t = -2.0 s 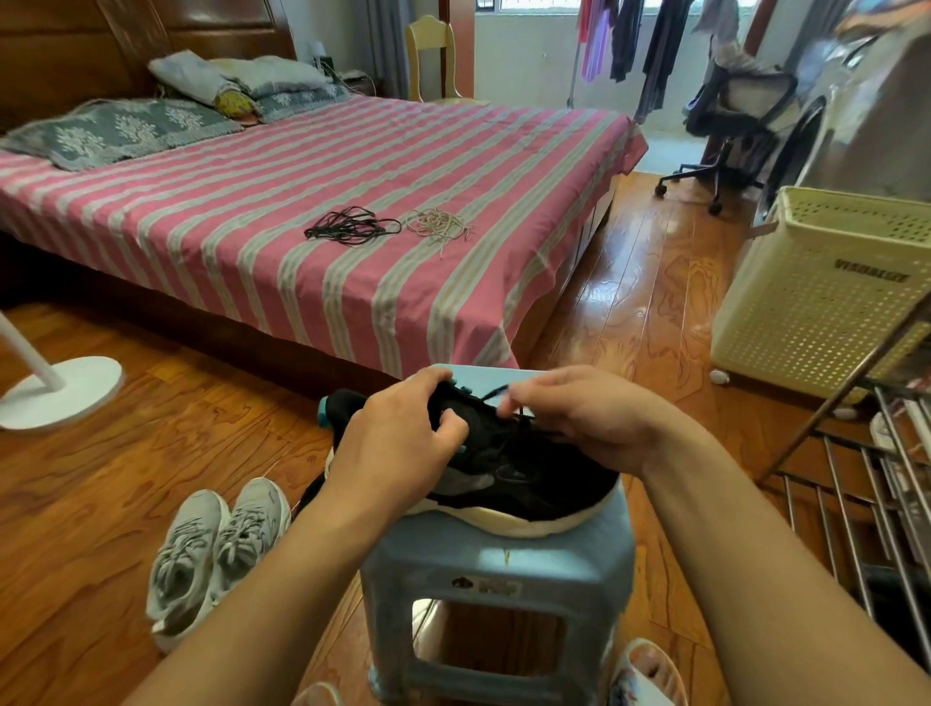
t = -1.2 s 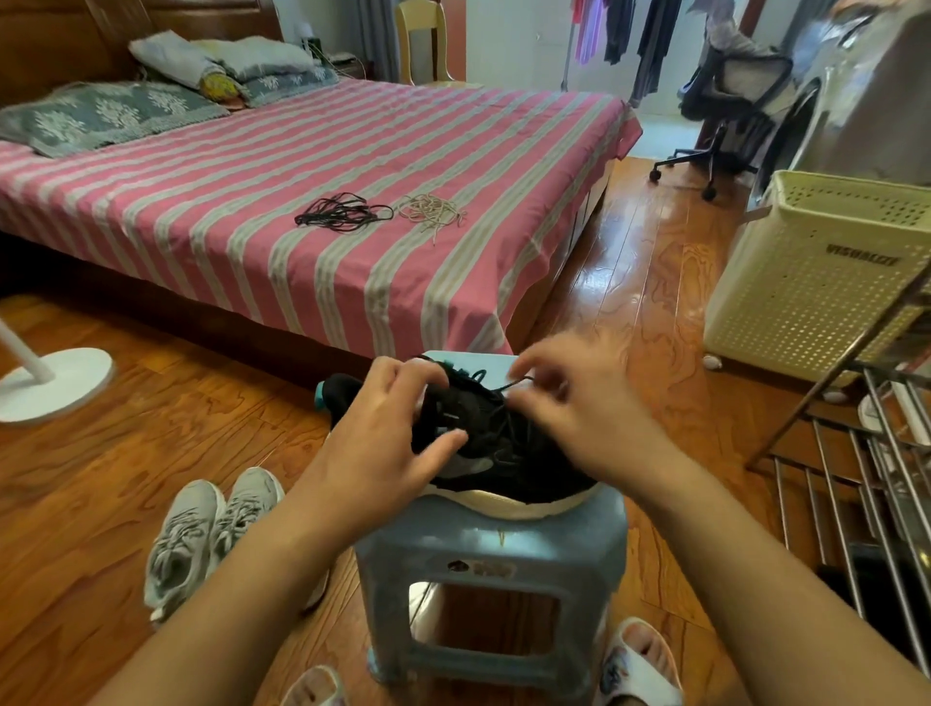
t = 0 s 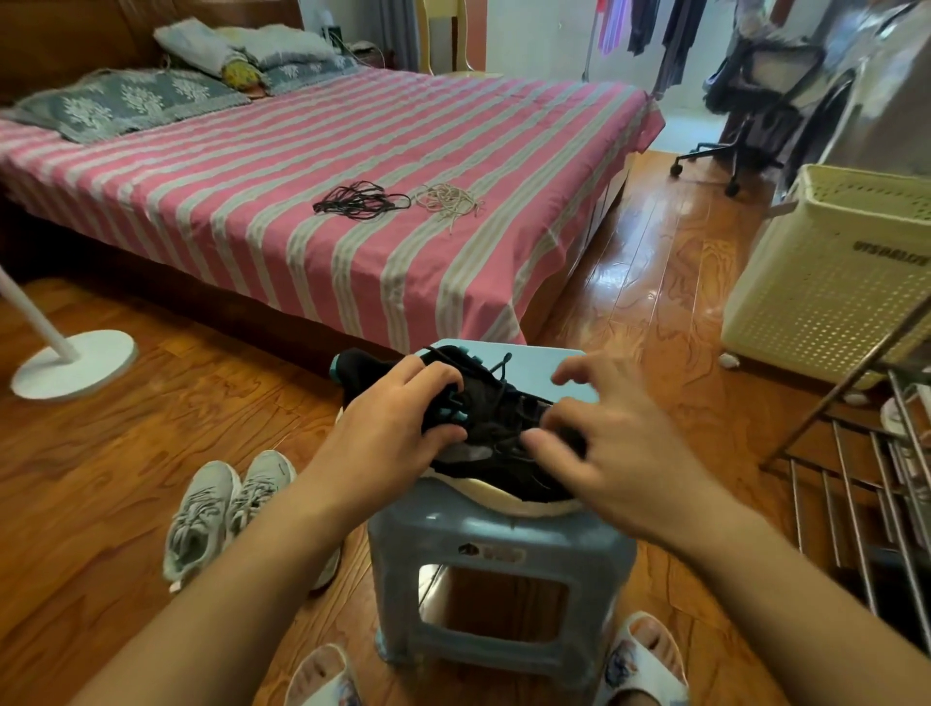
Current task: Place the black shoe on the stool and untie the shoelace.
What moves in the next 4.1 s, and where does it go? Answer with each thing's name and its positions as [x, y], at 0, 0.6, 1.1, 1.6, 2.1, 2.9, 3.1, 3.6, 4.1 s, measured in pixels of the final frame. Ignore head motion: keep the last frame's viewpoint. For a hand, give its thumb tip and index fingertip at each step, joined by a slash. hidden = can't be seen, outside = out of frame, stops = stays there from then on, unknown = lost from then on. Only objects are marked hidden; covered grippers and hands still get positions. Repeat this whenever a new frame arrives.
black sneaker with teal accents: [483, 434] [475, 425] [470, 422] [477, 426] [479, 426] [478, 434] [463, 430] stops
black shoelace: [506, 400] [513, 423] [501, 404] [503, 402] [519, 407] [502, 516] [482, 498] [480, 487] [470, 464]
left hand: [466, 427]/[465, 385] [449, 427]/[449, 386] [449, 422]/[448, 382] [445, 425]/[449, 385] [447, 424]/[450, 383] [424, 416]/[436, 371] [426, 417]/[438, 372] [421, 417]/[437, 376] [412, 413]/[437, 375]
right hand: [534, 434]/[554, 443] [530, 392]/[533, 401] [514, 361]/[508, 365] [491, 360]/[485, 368] [588, 326]/[590, 354] [549, 635]/[549, 624] [488, 460]/[514, 488] [416, 699]/[453, 654] [508, 426]/[506, 424]

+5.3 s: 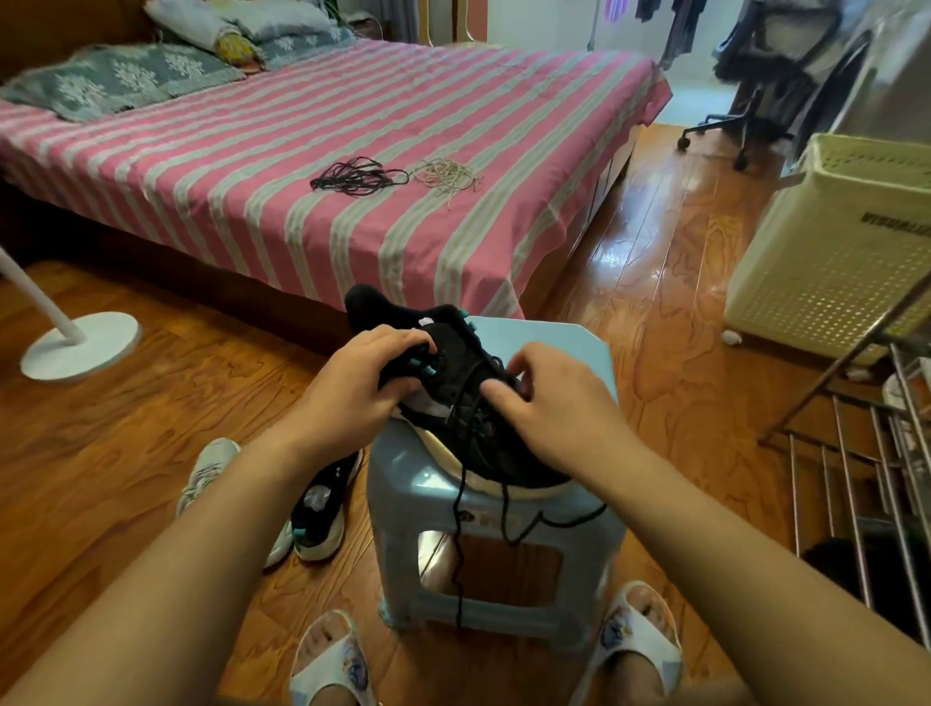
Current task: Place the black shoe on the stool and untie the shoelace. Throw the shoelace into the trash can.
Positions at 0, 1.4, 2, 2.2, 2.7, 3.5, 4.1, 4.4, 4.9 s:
black sneaker with teal accents: [463, 396] [468, 397] [464, 404] [462, 390] [490, 372] [184, 546] [184, 546] [184, 546] [476, 378]
black shoelace: [473, 437] [601, 422] [482, 401] [616, 385] [682, 425] outside outside hidden hidden
left hand: [413, 381]/[434, 344] [408, 386]/[431, 347] [410, 395]/[437, 357] [415, 390]/[423, 348] [477, 370]/[458, 299] unknown
right hand: [491, 377]/[514, 377] [703, 444]/[699, 431] [539, 401]/[535, 392] [713, 398]/[721, 404] [711, 408]/[712, 406] outside outside [91, 577]/[86, 580] [603, 412]/[584, 409]

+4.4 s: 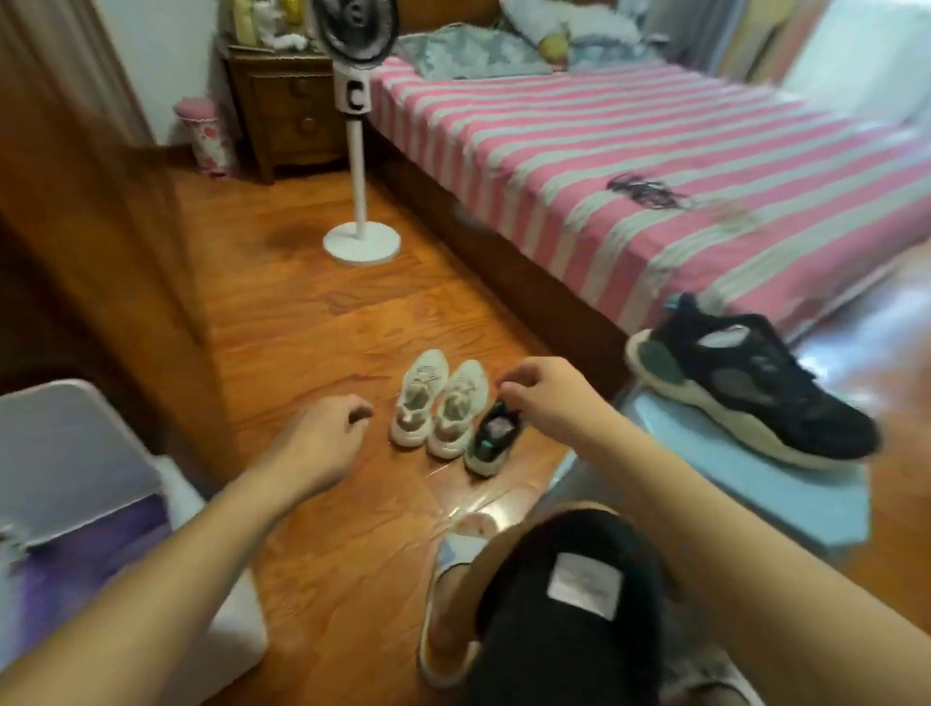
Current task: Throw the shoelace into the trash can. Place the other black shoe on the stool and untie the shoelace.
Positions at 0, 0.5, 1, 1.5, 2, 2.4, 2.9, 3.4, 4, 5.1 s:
black sneaker with teal accents: [749, 386] [780, 387] [551, 313] [348, 457] [360, 415] [372, 416] stops
black sneaker with teal accents: [495, 437] [495, 437] [495, 437] [496, 416] [503, 407] [692, 268] [757, 405] [753, 394] [778, 427] [783, 423]
black shoelace: hidden [508, 408] [508, 408] [508, 408] [511, 384] [701, 235] [785, 389] [760, 379] [756, 389] [766, 358]
left hand: [365, 418]/[371, 413] [662, 338]/[685, 337] [500, 371]/[487, 353] [353, 496]/[339, 485] [380, 428]/[373, 422] [668, 313]/[674, 263] [709, 430]/[724, 398] [705, 347]/[736, 327] [731, 377]/[756, 367] [787, 372]/[795, 355]
right hand: [503, 387]/[493, 388] [884, 464]/[870, 453] [679, 374]/[664, 370] [478, 458]/[481, 445] [495, 411]/[505, 409] [673, 301]/[678, 295] [894, 388]/[875, 393] [841, 374]/[820, 363] [817, 384]/[807, 383] [787, 374]/[790, 354]

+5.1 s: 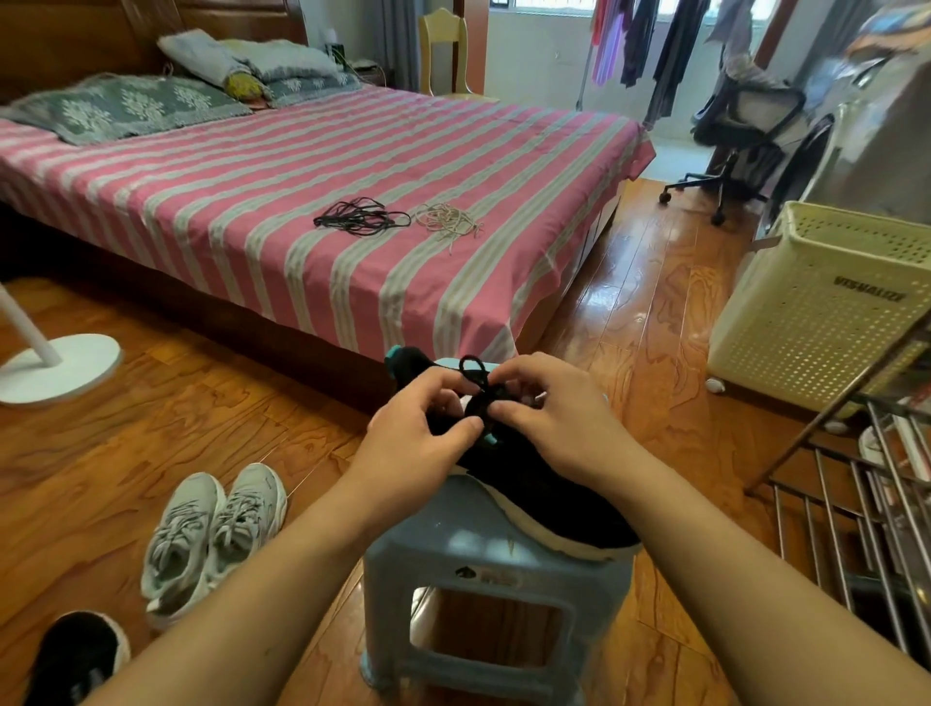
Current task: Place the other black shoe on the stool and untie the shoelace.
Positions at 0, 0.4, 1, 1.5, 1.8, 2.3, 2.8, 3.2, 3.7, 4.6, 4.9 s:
black sneaker with teal accents: [509, 466] [520, 468] [524, 463] [522, 467] [519, 469] [471, 491] [470, 493] [482, 496] [495, 489] stops
black shoelace: [480, 386] [493, 399] [518, 401] [509, 425] [511, 408] [390, 378] [469, 433] [457, 435] [457, 436] [515, 444] [473, 427]
left hand: [480, 415]/[482, 390] [470, 395]/[481, 387] [484, 408]/[477, 396] [465, 411]/[474, 413] [455, 413]/[461, 419] [293, 333]/[286, 300] [364, 384]/[389, 362] [400, 415]/[429, 410] [421, 432]/[446, 429] [407, 456]/[437, 445] [425, 466]/[448, 438]
right hand: [490, 409]/[483, 385] [515, 394]/[500, 380] [550, 351]/[548, 369] [546, 394]/[528, 369] [575, 331]/[572, 333] [471, 419]/[470, 384] [599, 373]/[593, 347] [463, 426]/[456, 423] [454, 502]/[462, 480] [645, 405]/[651, 404] [479, 402]/[504, 433]

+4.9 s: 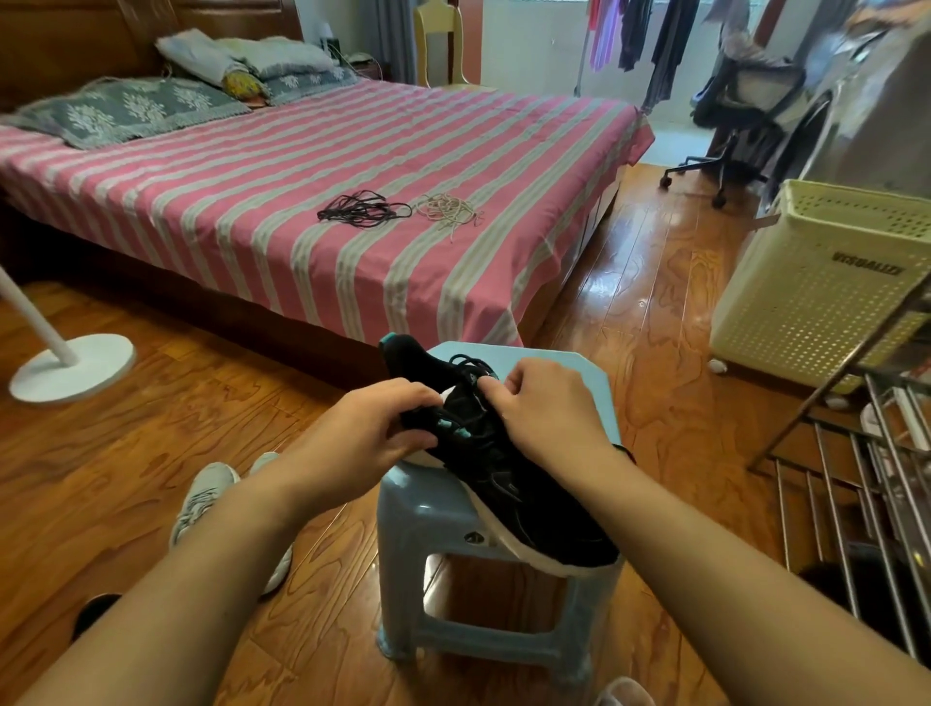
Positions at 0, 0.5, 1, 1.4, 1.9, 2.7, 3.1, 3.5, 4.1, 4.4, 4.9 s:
black sneaker with teal accents: [502, 463] [477, 424] [488, 439] [501, 433] [505, 434] [489, 445] [497, 444] [486, 449] [499, 438] [483, 429] [488, 451]
black shoelace: [477, 400] [541, 394] [478, 400] [511, 390] [527, 393] [481, 390] [530, 404] [490, 396] [521, 393] [561, 424] [473, 403]
left hand: [433, 437]/[453, 409] [413, 406]/[412, 394] [425, 427]/[441, 410] [439, 420]/[453, 409] [439, 423]/[455, 409] [426, 426]/[447, 410] [423, 430]/[445, 414] [423, 428]/[443, 415] [426, 413]/[444, 395] [411, 407]/[422, 391] [416, 429]/[434, 415]
right hand: [482, 376]/[506, 404] [723, 425]/[714, 420] [488, 415]/[471, 402] [523, 401]/[522, 404] [544, 327]/[557, 301] [477, 432]/[487, 400] [648, 376]/[643, 379] [511, 396]/[512, 401] [552, 381]/[559, 385] [706, 447]/[717, 457] [485, 415]/[461, 404]

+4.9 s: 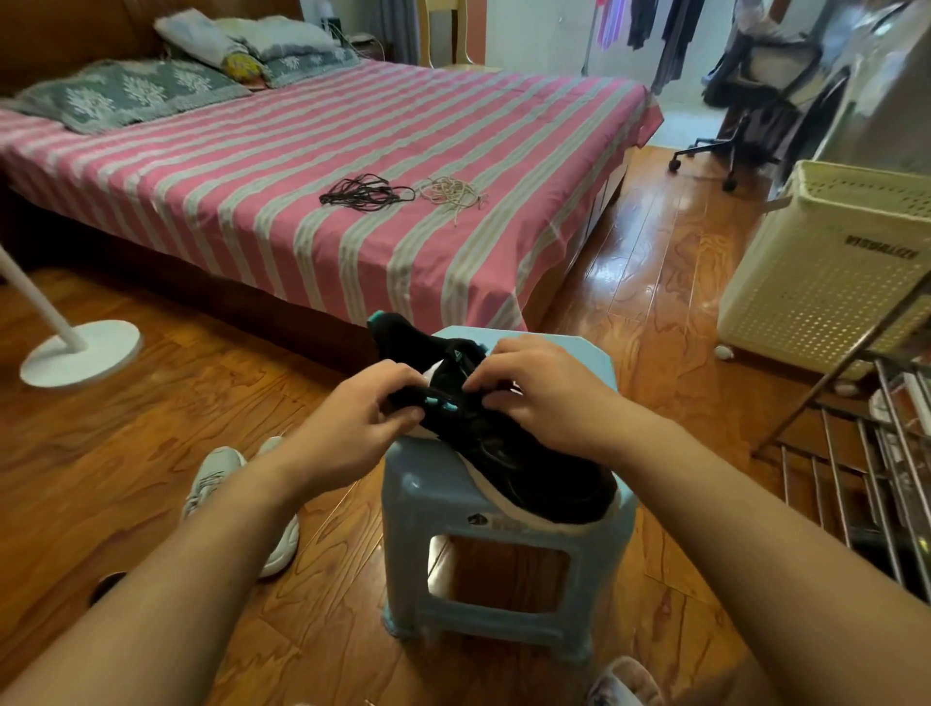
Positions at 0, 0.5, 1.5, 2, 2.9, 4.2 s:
black sneaker with teal accents: [492, 434] [483, 434] [476, 411] [506, 416] [478, 400] [507, 437]
black shoelace: [477, 386] [467, 376] [498, 389] [553, 400] [617, 406] [534, 432]
left hand: [420, 412]/[438, 397] [422, 410]/[441, 397] [436, 402]/[447, 393] [437, 403]/[453, 391] [462, 407]/[467, 379] [447, 417]/[448, 397]
right hand: [489, 398]/[465, 387] [471, 409]/[478, 411] [480, 420]/[499, 375] [618, 355]/[617, 353] [494, 418]/[516, 410] [550, 377]/[548, 388]

